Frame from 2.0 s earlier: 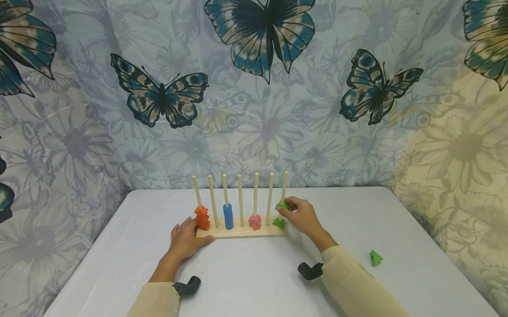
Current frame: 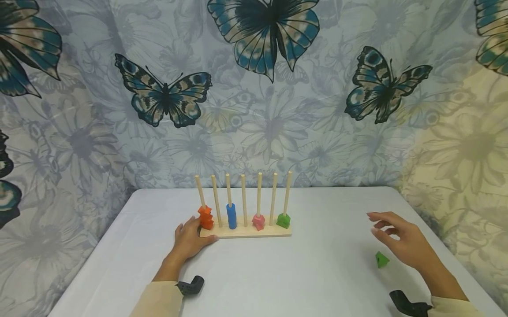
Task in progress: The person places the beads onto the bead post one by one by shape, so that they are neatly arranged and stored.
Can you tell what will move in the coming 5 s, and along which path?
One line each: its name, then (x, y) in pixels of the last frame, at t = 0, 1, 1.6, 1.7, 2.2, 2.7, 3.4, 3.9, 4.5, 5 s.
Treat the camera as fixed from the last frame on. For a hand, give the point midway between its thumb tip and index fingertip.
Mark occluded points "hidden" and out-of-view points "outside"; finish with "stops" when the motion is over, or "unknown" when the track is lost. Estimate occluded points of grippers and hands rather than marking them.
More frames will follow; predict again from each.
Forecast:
green triangular bead: (382, 260) (377, 259) (371, 259) (371, 258) (368, 258) (368, 226) (343, 180) (316, 162) (297, 164) (288, 174)
right hand: (378, 223) (381, 255) (376, 259) (374, 257) (373, 256) (375, 228) (349, 182) (322, 164) (301, 165) (294, 175)

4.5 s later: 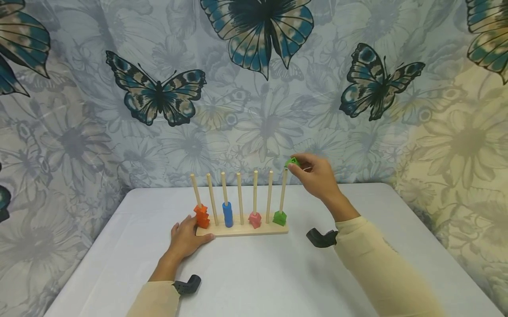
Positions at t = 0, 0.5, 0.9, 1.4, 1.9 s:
green triangular bead: (292, 162) (284, 172) (284, 184) (281, 199) hidden
right hand: (296, 163) (290, 173) (289, 184) (287, 199) unknown

